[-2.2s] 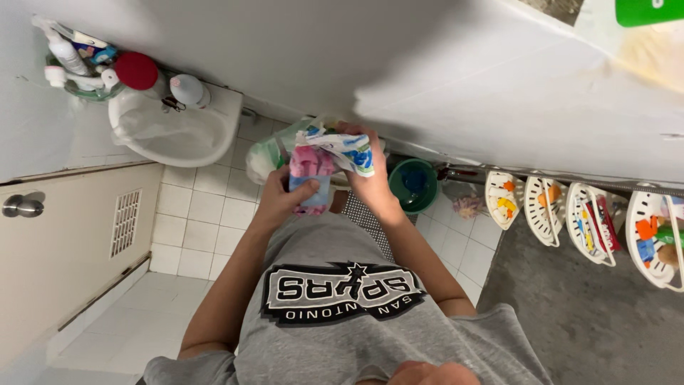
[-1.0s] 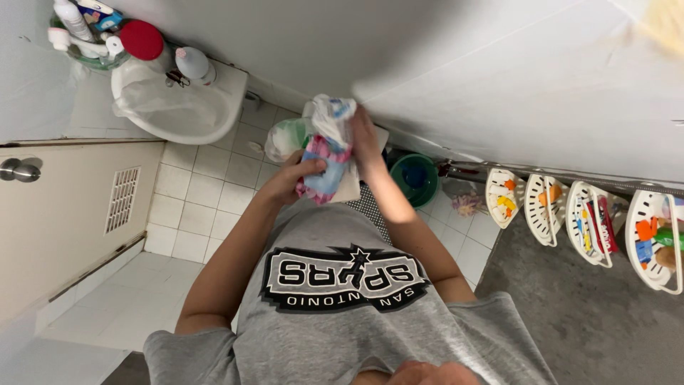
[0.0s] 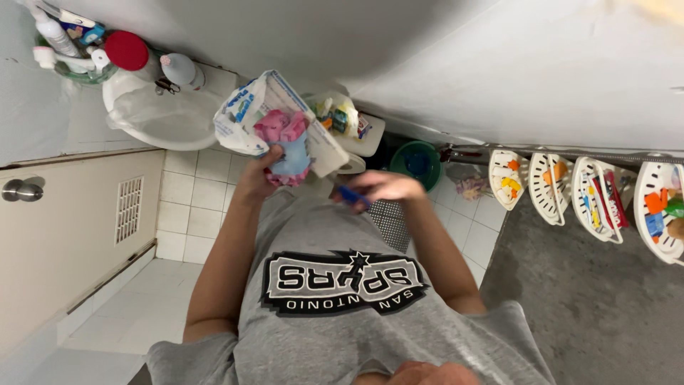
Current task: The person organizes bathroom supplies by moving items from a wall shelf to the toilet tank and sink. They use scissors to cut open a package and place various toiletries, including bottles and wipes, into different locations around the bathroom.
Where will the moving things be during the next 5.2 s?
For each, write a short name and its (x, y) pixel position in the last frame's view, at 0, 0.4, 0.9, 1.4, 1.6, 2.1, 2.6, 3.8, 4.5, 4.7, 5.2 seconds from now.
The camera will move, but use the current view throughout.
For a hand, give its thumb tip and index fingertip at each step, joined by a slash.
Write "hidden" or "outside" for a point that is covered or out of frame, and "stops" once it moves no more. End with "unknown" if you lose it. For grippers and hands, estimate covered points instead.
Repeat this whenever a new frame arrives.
pink and blue pouch: (285, 148) (297, 158) (304, 159) (295, 161) (342, 143) (339, 117) (321, 129) stops
long white and blue laundry bar package: (276, 107) (296, 115) (290, 117) (260, 121) (239, 114) (234, 106) (258, 117) (191, 125) (223, 130) (226, 125) (139, 164)
blue-handled scissors: (348, 195) (379, 141) (356, 136) (310, 163) (351, 144) (334, 105) (338, 92) (281, 205) (269, 202) (279, 192) (231, 199)
translucent plastic bag of toiletries: (329, 115) (335, 124) (320, 125) (303, 111) (274, 104) (251, 79) (276, 88) (127, 164) (141, 160) (142, 152) (186, 206)
left hand: (280, 151)/(285, 136) (293, 164)/(296, 133) (299, 154)/(304, 144) (251, 147)/(283, 130) (262, 135)/(267, 125) (263, 135)/(227, 115) (279, 149)/(234, 127) (216, 210)/(198, 151) (235, 214)/(228, 153) (235, 210)/(227, 145) (184, 237)/(149, 175)
right hand: (362, 202)/(342, 194) (366, 159)/(364, 130) (332, 145)/(351, 117) (296, 170)/(312, 134) (333, 150)/(352, 122) (340, 113)/(335, 96) (333, 101)/(332, 85) (288, 243)/(264, 191) (290, 233)/(270, 204) (280, 226)/(282, 194) (235, 234)/(245, 202)

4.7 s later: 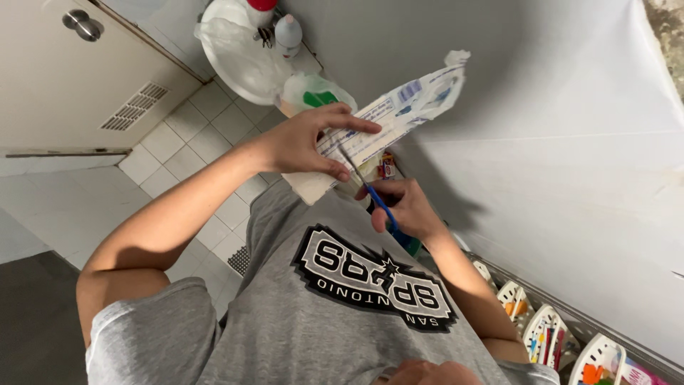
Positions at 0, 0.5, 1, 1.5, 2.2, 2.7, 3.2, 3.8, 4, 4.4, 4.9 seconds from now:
long white and blue laundry bar package: (390, 118) (307, 107) (265, 132) (253, 140) (259, 131) (260, 93) (342, 66) (352, 142) (355, 146) (356, 134) hidden
short white laundry soap piece: hidden hidden hidden hidden hidden (243, 192) (282, 153) (283, 152) (283, 154) (297, 147) (357, 162)
blue-handled scissors: (372, 194) (324, 178) (294, 183) (283, 182) (285, 176) (338, 180) (368, 106) (367, 158) (369, 162) (363, 145) (384, 136)
translucent plastic bag of toiletries: (315, 99) (315, 157) (184, 157) (186, 150) (190, 140) (282, 175) (292, 116) (294, 101) (293, 91) (299, 83) (357, 99)
left hand: (345, 184)/(377, 132) (291, 181)/(311, 118) (267, 200)/(269, 132) (259, 200)/(260, 132) (258, 194)/(261, 132) (268, 190)/(276, 136) (298, 156)/(294, 102) (302, 148)/(278, 94) (300, 150)/(276, 97) (310, 137)/(283, 93) (375, 133)/(376, 121)
right hand: (371, 217)/(360, 199) (321, 206)/(322, 189) (299, 203)/(301, 194) (283, 197)/(281, 197) (281, 190)/(285, 186) (329, 201)/(319, 176) (350, 119)/(356, 102) (370, 161)/(369, 153) (373, 165)/(371, 156) (366, 154)/(366, 136) (386, 151)/(390, 123)

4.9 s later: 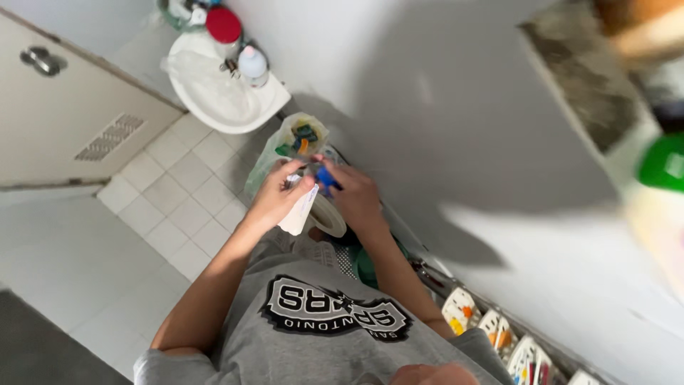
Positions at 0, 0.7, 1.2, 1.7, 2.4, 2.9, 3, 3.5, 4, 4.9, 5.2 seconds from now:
short white laundry soap piece: (299, 205) (364, 176) (560, 60) (603, 57) stops
blue-handled scissors: (323, 175) (371, 145) (336, 143) (332, 142) (310, 156) (306, 171) (309, 173) (305, 171) (310, 175) (344, 163) (337, 161)
translucent plastic bag of toiletries: (289, 148) (307, 135) (308, 141) (336, 143) (328, 116) (328, 127) (328, 128) (332, 130) (340, 168) (349, 166) (347, 163)
pair of red soap boxes: (355, 188) (355, 188) (355, 188) (355, 188) (355, 188) (377, 192) (377, 192) (387, 192) (429, 195) outside outside
left hand: (311, 176)/(313, 163) (326, 125)/(348, 140) (310, 108)/(330, 125) (305, 110)/(326, 129) (293, 135)/(308, 151) (285, 149)/(303, 166) (286, 150)/(304, 168) (284, 150)/(303, 165) (298, 142)/(310, 167) (357, 119)/(350, 156) (353, 117)/(345, 151)
right hand: (329, 188)/(326, 163) (356, 195)/(367, 175) (527, 116)/(561, 76) (513, 118)/(535, 99) (361, 200)/(381, 193) (366, 195)/(394, 186) (367, 193)/(392, 185) (380, 189)/(384, 186) (415, 227)/(446, 181) (576, 91)/outside (581, 101)/outside

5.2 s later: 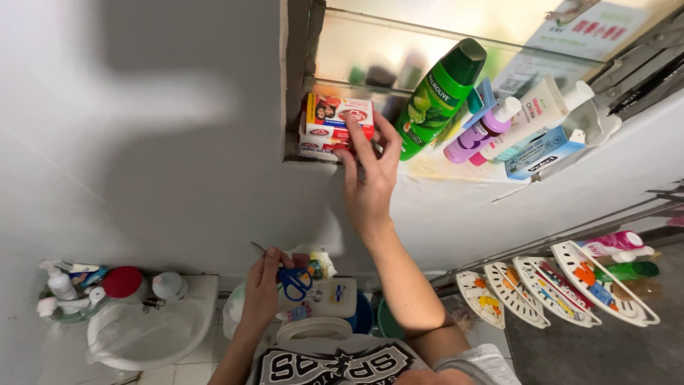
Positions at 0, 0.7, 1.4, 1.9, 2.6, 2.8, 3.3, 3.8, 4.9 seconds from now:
blue-handled scissors: (287, 278) (288, 277) (288, 278) (292, 282) (308, 286) (311, 281) (319, 258) (302, 266) (326, 282)
translucent plastic bag of toiletries: (294, 273) (301, 276) (296, 279) (305, 265) (326, 261) (332, 252) (332, 229) (318, 236) (325, 276)
pair of red soap boxes: (338, 119) (330, 161) stops
yellow soap in clear wrapper: hidden hidden hidden hidden (361, 263) (361, 263) (367, 262) (369, 252) (342, 240)
left hand: (271, 248)/(288, 267) (270, 250)/(288, 269) (273, 249)/(291, 269) (273, 260)/(290, 272) (288, 272)/(301, 279) (291, 266)/(304, 272) (300, 245)/(317, 253) (285, 247)/(302, 252) (325, 253)/(330, 244)
right hand: (339, 148)/(347, 117) (342, 150)/(362, 137) (326, 166)/(326, 159) (343, 234)/(342, 229) (367, 291)/(369, 291) (362, 280)/(362, 279) (353, 261)/(377, 261) (358, 249)/(370, 246) (350, 250)/(352, 233)

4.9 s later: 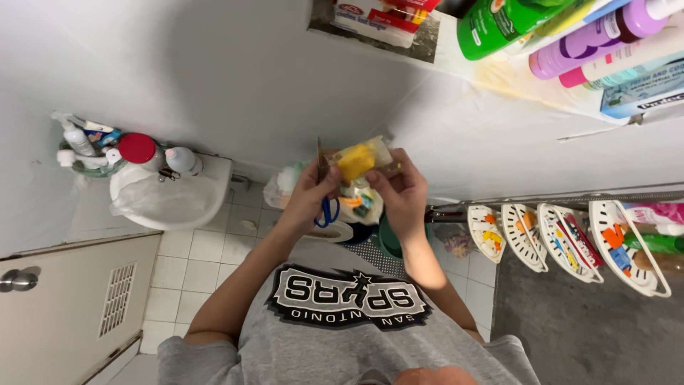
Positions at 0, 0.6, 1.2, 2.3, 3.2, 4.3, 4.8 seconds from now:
blue-handled scissors: (325, 201) (317, 198) (342, 204) (384, 227) (407, 248) hidden hidden
translucent plastic bag of toiletries: (326, 195) (314, 193) (343, 203) (381, 223) (387, 233) (348, 210) (352, 202)
yellow soap in clear wrapper: (359, 159) (362, 164) (390, 166) (435, 212) (448, 224) (433, 219) (418, 206)
left hand: (335, 168)/(342, 159) (329, 161)/(338, 158) (358, 162)/(366, 165) (424, 211)/(424, 209) (440, 222)/(436, 222) (421, 224)/(424, 206) (414, 220)/(415, 198)
right hand: (365, 175)/(373, 154) (393, 194)/(381, 149) (387, 194)/(408, 155) (441, 230)/(448, 227) (454, 246)/(456, 242) (445, 221)/(445, 214) (431, 207)/(435, 202)

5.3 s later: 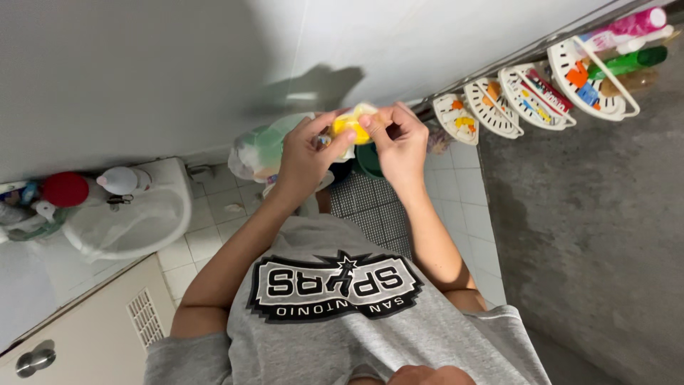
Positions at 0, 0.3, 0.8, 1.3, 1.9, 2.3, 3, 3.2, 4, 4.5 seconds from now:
translucent plastic bag of toiletries: (280, 148) (286, 146) (265, 119) (192, 86) (124, 87) (173, 80) (183, 82) (194, 76) (218, 86) (209, 84)
yellow soap in clear wrapper: (354, 126) (342, 108) (291, 75) (194, 0) outside outside outside outside outside outside
left hand: (355, 139)/(347, 113) (339, 124)/(337, 110) (290, 73)/(293, 54) (170, 4)/outside outside outside outside outside outside outside
right hand: (368, 116)/(372, 121) (350, 133)/(354, 112) (297, 91)/(305, 60) outside outside outside (220, 25)/outside (242, 28)/outside outside outside

